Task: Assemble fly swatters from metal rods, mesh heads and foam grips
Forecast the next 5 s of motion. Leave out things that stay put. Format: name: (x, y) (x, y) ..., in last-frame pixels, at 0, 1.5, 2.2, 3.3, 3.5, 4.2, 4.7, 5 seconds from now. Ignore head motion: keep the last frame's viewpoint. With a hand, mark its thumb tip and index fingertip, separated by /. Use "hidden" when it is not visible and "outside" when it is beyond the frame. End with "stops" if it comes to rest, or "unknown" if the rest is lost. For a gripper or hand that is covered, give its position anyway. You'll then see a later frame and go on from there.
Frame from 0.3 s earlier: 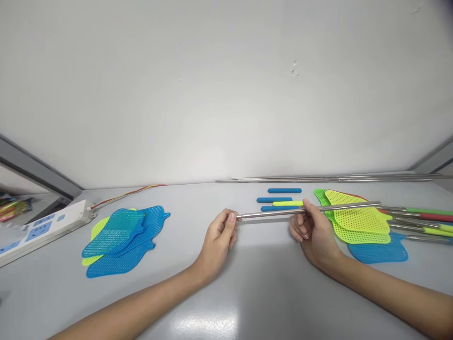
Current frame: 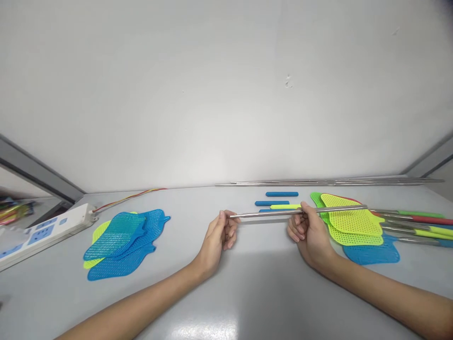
telescopic metal rod: (299, 212) (357, 152) (353, 158) (347, 172) (346, 174) (304, 221) (309, 224) (314, 235)
blue mesh swatter head: (115, 236) (115, 236) (112, 237) (156, 259) (172, 275) (199, 323) outside outside
left hand: (224, 212)/(240, 223) (155, 222)/(153, 198) (145, 220)/(129, 209) (174, 208)/(153, 223) (194, 221)/(172, 235) (200, 247)/(209, 242) (231, 271)/(227, 264) (237, 274)/(231, 270)
right hand: (303, 204)/(303, 225) (365, 149)/(365, 160) (355, 153)/(353, 165) unknown

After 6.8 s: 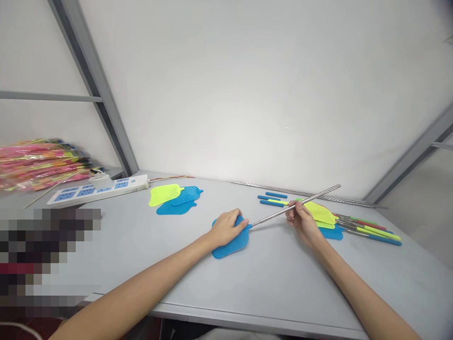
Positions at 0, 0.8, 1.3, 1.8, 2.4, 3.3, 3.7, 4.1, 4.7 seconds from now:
telescopic metal rod: (296, 206) (293, 209) (295, 209) (291, 210) (279, 195) (270, 187) (272, 190) (276, 204) (276, 207)
blue mesh swatter head: (231, 238) (224, 240) (226, 241) (223, 236) (209, 221) (198, 222) stops
blue foam grip: (272, 204) (272, 204) (272, 204) (272, 204) (272, 204) (274, 215) (301, 198) (320, 199) (319, 201)
left hand: (248, 220)/(242, 221) (243, 220)/(238, 222) (243, 219)/(239, 222) (242, 216)/(240, 220) (241, 214)/(247, 212) (239, 205)/(232, 217) (240, 207)/(233, 218) (243, 213)/(235, 224) (243, 215)/(236, 225)
right hand: (299, 202)/(291, 205) (294, 206)/(286, 210) (292, 209)/(284, 213) (287, 210)/(279, 212) (282, 215)/(278, 207) (279, 217)/(278, 215) (299, 199)/(298, 205) (317, 198)/(315, 199) (319, 200)/(318, 202)

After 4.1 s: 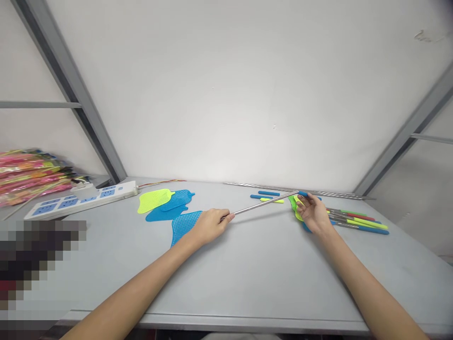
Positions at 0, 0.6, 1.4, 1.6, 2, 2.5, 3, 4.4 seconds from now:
telescopic metal rod: (266, 203) (266, 206) (266, 206) (266, 206) (267, 206) (267, 210) (269, 220) (266, 233)
blue mesh swatter head: (188, 228) (188, 229) (188, 228) (188, 229) (189, 229) (190, 236) (190, 240) (204, 262)
blue foam grip: (309, 195) (309, 197) (310, 198) (310, 197) (310, 197) (296, 199) (300, 214) (285, 223)
left hand: (233, 214)/(226, 226) (234, 216)/(227, 227) (234, 217)/(226, 228) (234, 217)/(226, 228) (235, 217)/(226, 229) (236, 221)/(228, 233) (238, 228)/(234, 236) (256, 240)/(251, 249)
right hand: (307, 194)/(305, 196) (309, 196)/(308, 198) (311, 197)/(310, 200) (309, 196)/(308, 199) (309, 195)/(308, 199) (290, 199)/(289, 204) (307, 202)/(315, 209) (295, 207)/(303, 220)

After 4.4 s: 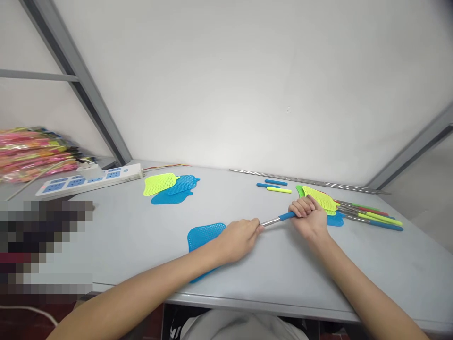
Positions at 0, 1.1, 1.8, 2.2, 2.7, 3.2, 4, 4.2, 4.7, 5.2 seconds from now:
telescopic metal rod: (272, 222) (295, 206) (291, 207) (288, 210) (287, 212) (287, 211) (286, 208) (281, 201) (271, 196) (280, 193)
blue mesh swatter head: (208, 246) (243, 217) (244, 219) (243, 220) (242, 224) (244, 218) (244, 212) (239, 208) (228, 197) (239, 197)
blue foam grip: (294, 213) (331, 200) (321, 203) (316, 205) (315, 207) (313, 209) (313, 206) (309, 200) (299, 196) (308, 192)
left hand: (262, 229)/(256, 236) (243, 198)/(245, 199) (252, 209)/(254, 206) (253, 212)/(252, 207) (252, 215)/(252, 211) (252, 211)/(252, 205) (247, 204)/(252, 201) (240, 196)/(245, 196) (223, 182)/(223, 183) (226, 183)/(228, 182)
right hand: (305, 197)/(313, 211) (346, 192)/(350, 202) (336, 189)/(339, 204) (328, 192)/(331, 207) (330, 192)/(332, 207) (322, 199)/(327, 210) (324, 196)/(329, 205) (319, 190)/(324, 193) (307, 186)/(312, 200) (314, 184)/(317, 197)

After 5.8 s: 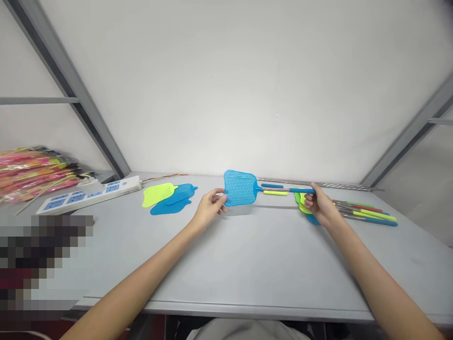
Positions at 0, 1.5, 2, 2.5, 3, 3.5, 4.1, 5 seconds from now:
telescopic metal rod: (278, 190) (343, 196) (359, 205) (355, 204) stops
blue mesh swatter head: (241, 188) (304, 193) (321, 196) stops
blue foam grip: (303, 190) (378, 200) (398, 213) (391, 212) stops
telescopic metal rod: hidden hidden hidden hidden hidden (302, 180) (307, 180) (341, 175)
left hand: (229, 196)/(229, 193) (189, 191)/(184, 188) (196, 195)/(192, 190) (210, 195)/(209, 191) (236, 188)/(236, 184) (235, 177)/(235, 180) (238, 181)/(242, 182) (252, 177)/(246, 184)
right hand: (311, 183)/(314, 195) (388, 196)/(385, 203) (416, 222)/(406, 215) (375, 198)/(370, 191) (294, 196)/(290, 193) (291, 198)/(286, 195) (291, 197)/(286, 195) (291, 193)/(286, 192)

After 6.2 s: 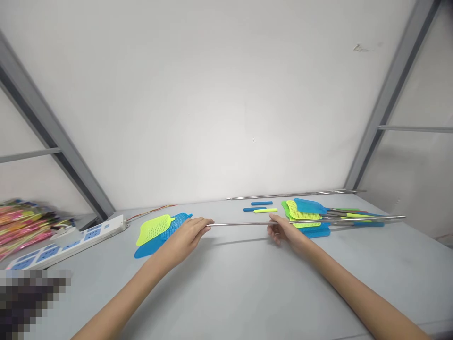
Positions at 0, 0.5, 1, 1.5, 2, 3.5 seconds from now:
telescopic metal rod: (304, 221) (315, 223) (316, 219) (317, 218) (312, 233) (302, 246)
left hand: (209, 229)/(216, 227) (192, 256)/(205, 258) (207, 257)/(219, 258) (231, 250)/(228, 247) (230, 249)/(231, 256) (223, 261)/(228, 263)
right hand: (271, 215)/(270, 232) (267, 226)/(276, 248) (265, 225)/(271, 246) (266, 223)/(269, 241) (256, 236)/(254, 258) (232, 253)/(234, 264)

